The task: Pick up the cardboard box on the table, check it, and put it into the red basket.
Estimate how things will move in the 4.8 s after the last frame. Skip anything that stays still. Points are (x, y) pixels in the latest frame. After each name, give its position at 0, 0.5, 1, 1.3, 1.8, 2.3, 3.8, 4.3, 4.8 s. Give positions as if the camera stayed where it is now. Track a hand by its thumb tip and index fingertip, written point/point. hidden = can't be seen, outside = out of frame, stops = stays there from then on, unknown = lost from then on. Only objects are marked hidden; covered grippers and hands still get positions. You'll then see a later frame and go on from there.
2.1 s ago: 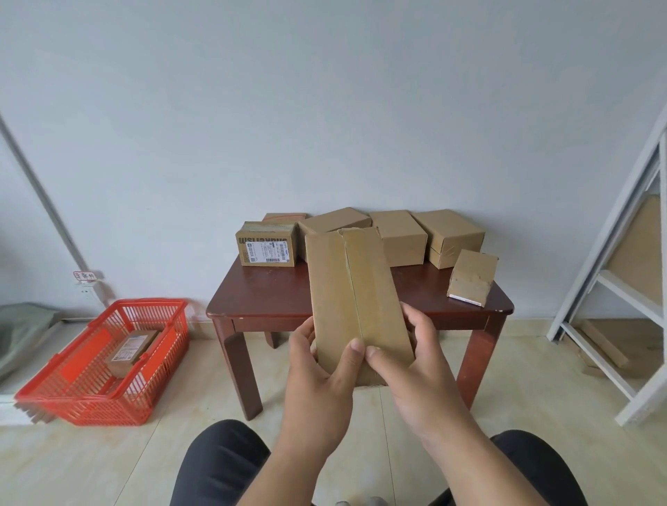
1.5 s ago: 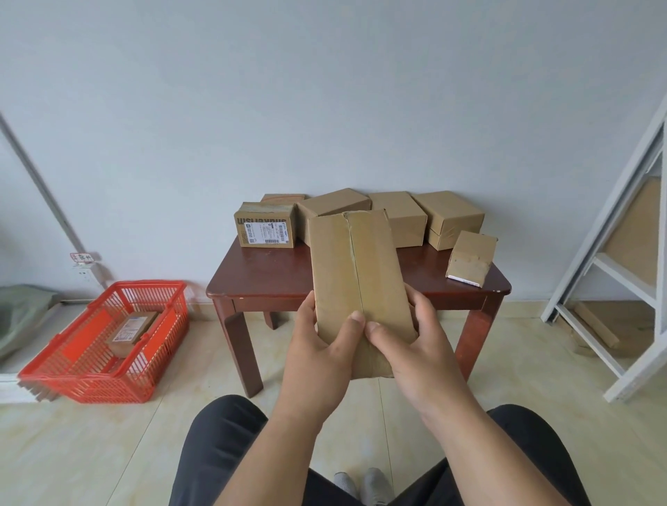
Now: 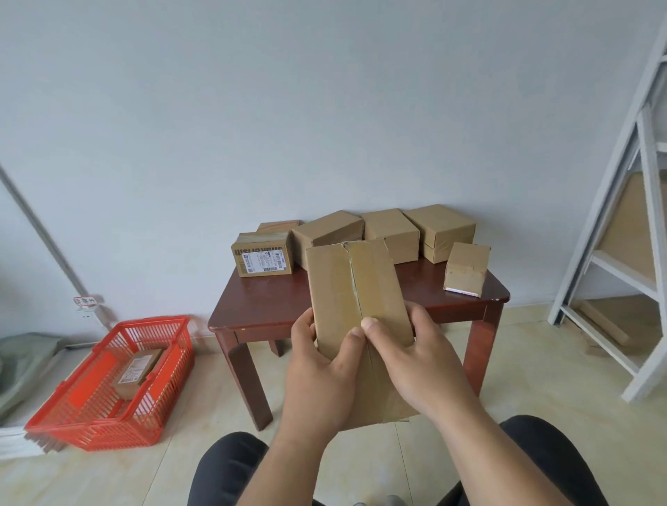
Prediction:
long taped cardboard box: (364, 333) (371, 335) (370, 347) (374, 352) (374, 359) (373, 364) (380, 392) (378, 391) (374, 365)
left hand: (358, 330)/(329, 308) (358, 321)/(331, 304) (360, 326)/(331, 304) (365, 330)/(334, 313) (363, 325)/(331, 299) (357, 311)/(326, 296) (366, 319)/(334, 310) (360, 302)/(341, 299) (351, 301)/(327, 292)
right hand: (369, 315)/(382, 304) (374, 317)/(389, 306) (377, 325)/(388, 296) (378, 317)/(393, 305) (378, 318)/(392, 311) (373, 313)/(385, 298) (377, 302)/(384, 298) (375, 303)/(389, 295) (373, 304)/(397, 278)

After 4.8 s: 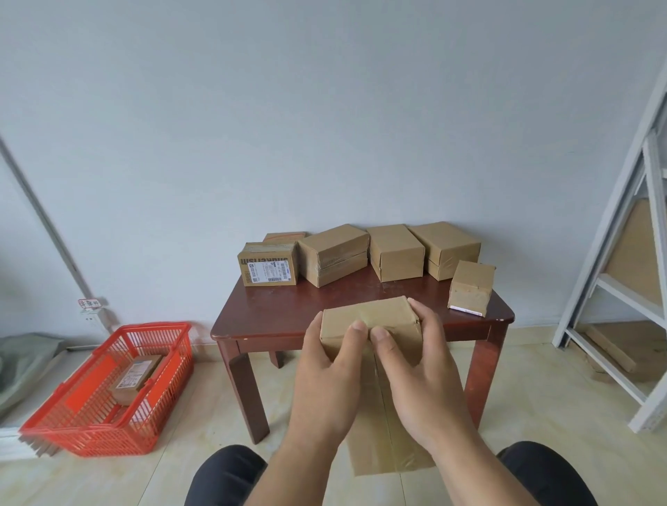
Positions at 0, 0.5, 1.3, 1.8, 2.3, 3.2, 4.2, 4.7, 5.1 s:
long taped cardboard box: (379, 382) (375, 350) (375, 344) (377, 347) (374, 345) (370, 328) (368, 323) (368, 327) (364, 336)
left hand: (358, 317)/(334, 306) (369, 338)/(337, 301) (367, 336)/(338, 309) (374, 340)/(344, 315) (370, 331)/(342, 313) (363, 343)/(350, 317) (373, 360)/(349, 322) (370, 344)/(334, 307) (356, 325)/(325, 314)
right hand: (380, 321)/(404, 295) (385, 334)/(399, 300) (382, 334)/(401, 313) (387, 323)/(405, 304) (382, 321)/(403, 307) (379, 350)/(384, 311) (379, 338)/(381, 315) (378, 324)/(391, 310) (373, 340)/(388, 316)

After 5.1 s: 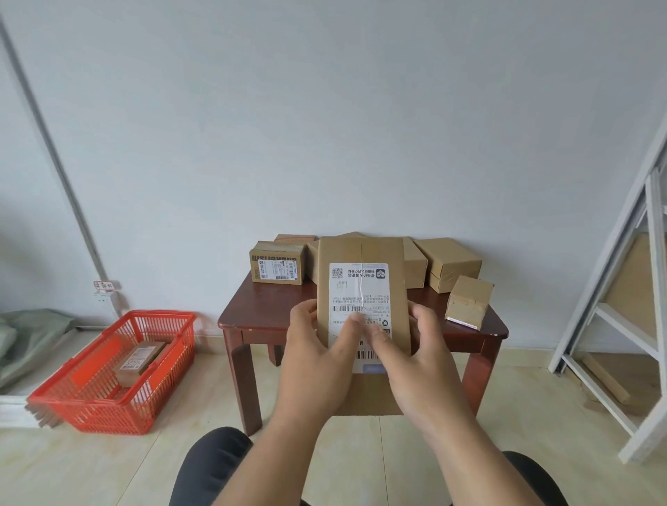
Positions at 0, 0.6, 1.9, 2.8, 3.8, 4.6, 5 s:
long taped cardboard box: (364, 324) (380, 333) (381, 364) (365, 365) (358, 357) (359, 320) (355, 321)
left hand: (357, 314)/(331, 303) (373, 310)/(345, 297) (375, 302)/(343, 300) (360, 301)/(336, 292) (351, 296)/(323, 284) (352, 309)/(327, 289) (349, 305)/(323, 290)
right hand: (371, 329)/(386, 309) (388, 310)/(401, 288) (388, 308)/(400, 323) (374, 293)/(376, 307) (371, 300)/(378, 299) (367, 315)/(381, 299) (362, 315)/(380, 303)

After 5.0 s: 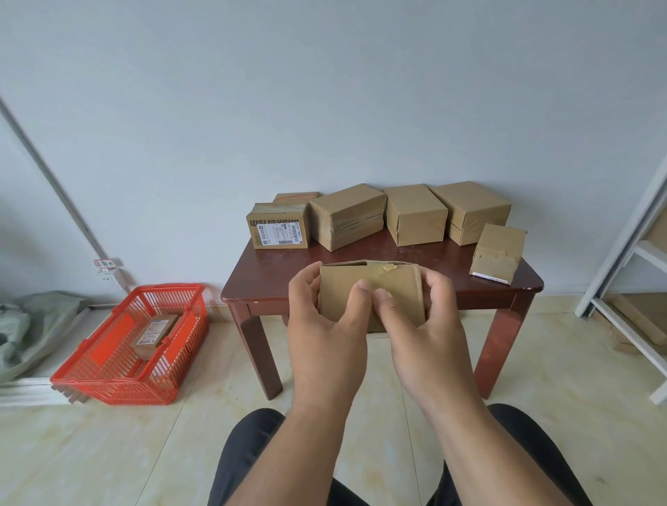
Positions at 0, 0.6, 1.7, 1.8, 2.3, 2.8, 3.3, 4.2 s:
long taped cardboard box: (372, 297) (365, 312) (363, 292) (366, 286) (371, 292) (367, 294) (364, 300) (368, 322)
left hand: (362, 279)/(328, 262) (355, 286)/(320, 264) (366, 316)/(344, 276) (360, 318)/(340, 279) (365, 318)/(334, 284) (366, 311)/(335, 271) (364, 306)/(347, 280) (360, 305)/(327, 273)
right hand: (381, 290)/(402, 272) (380, 290)/(404, 266) (376, 308)/(396, 268) (376, 312)/(396, 270) (379, 304)/(397, 277) (380, 301)/(395, 277) (377, 303)/(392, 285) (377, 293)/(385, 292)

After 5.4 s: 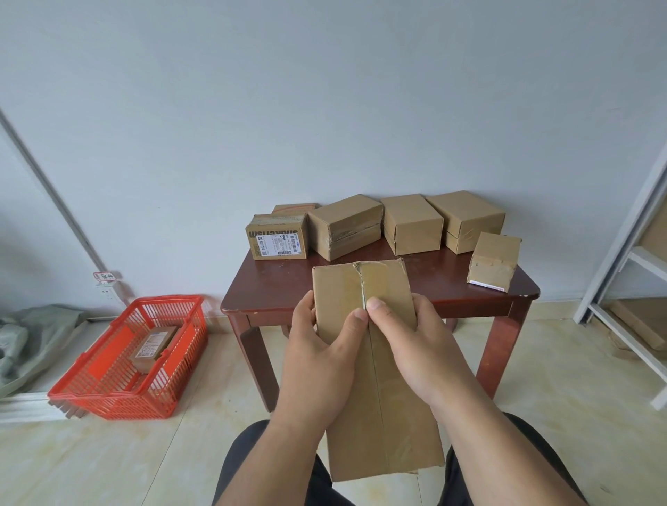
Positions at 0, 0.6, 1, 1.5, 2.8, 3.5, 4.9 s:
long taped cardboard box: (374, 367) (377, 387) (379, 398) (376, 353) (368, 328) (372, 327) (350, 290)
left hand: (362, 307)/(330, 284) (363, 305)/(332, 285) (372, 300)/(320, 278) (366, 305)/(356, 288) (361, 315)/(325, 290) (367, 314)/(330, 290) (355, 331)/(315, 272)
right hand: (375, 293)/(384, 293) (378, 295)/(383, 300) (384, 293)/(386, 301) (377, 298)/(391, 272) (376, 315)/(397, 296) (390, 289)/(406, 278) (370, 327)/(358, 284)

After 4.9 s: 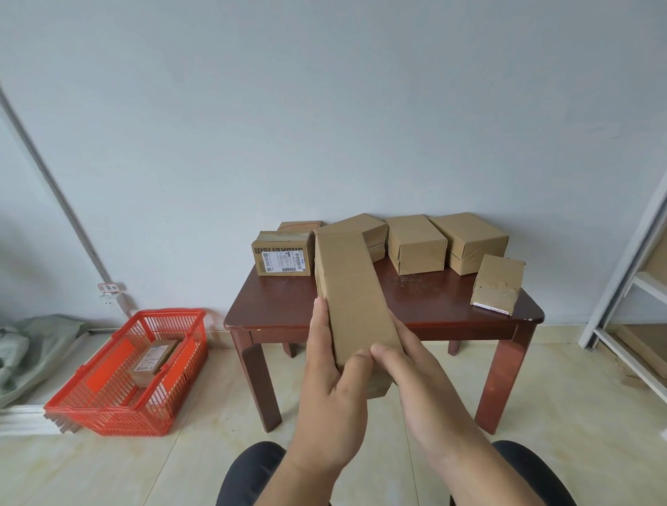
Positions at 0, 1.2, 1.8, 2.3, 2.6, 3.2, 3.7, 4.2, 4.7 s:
long taped cardboard box: (356, 313) (363, 308) (365, 319) (367, 329) (372, 333) (372, 340) (372, 353) (375, 364) (376, 366)
left hand: (361, 354)/(322, 293) (352, 329)/(339, 296) (357, 326)/(342, 300) (359, 328)/(348, 313) (370, 320)/(345, 296) (360, 314)/(346, 304) (361, 318)/(348, 297) (368, 318)/(345, 285) (369, 317)/(352, 298)
right hand: (376, 350)/(365, 307) (378, 338)/(376, 308) (376, 341)/(379, 323) (380, 331)/(379, 309) (382, 317)/(381, 316) (380, 314)/(381, 304) (384, 319)/(382, 319) (386, 315)/(386, 299) (389, 306)/(383, 305)

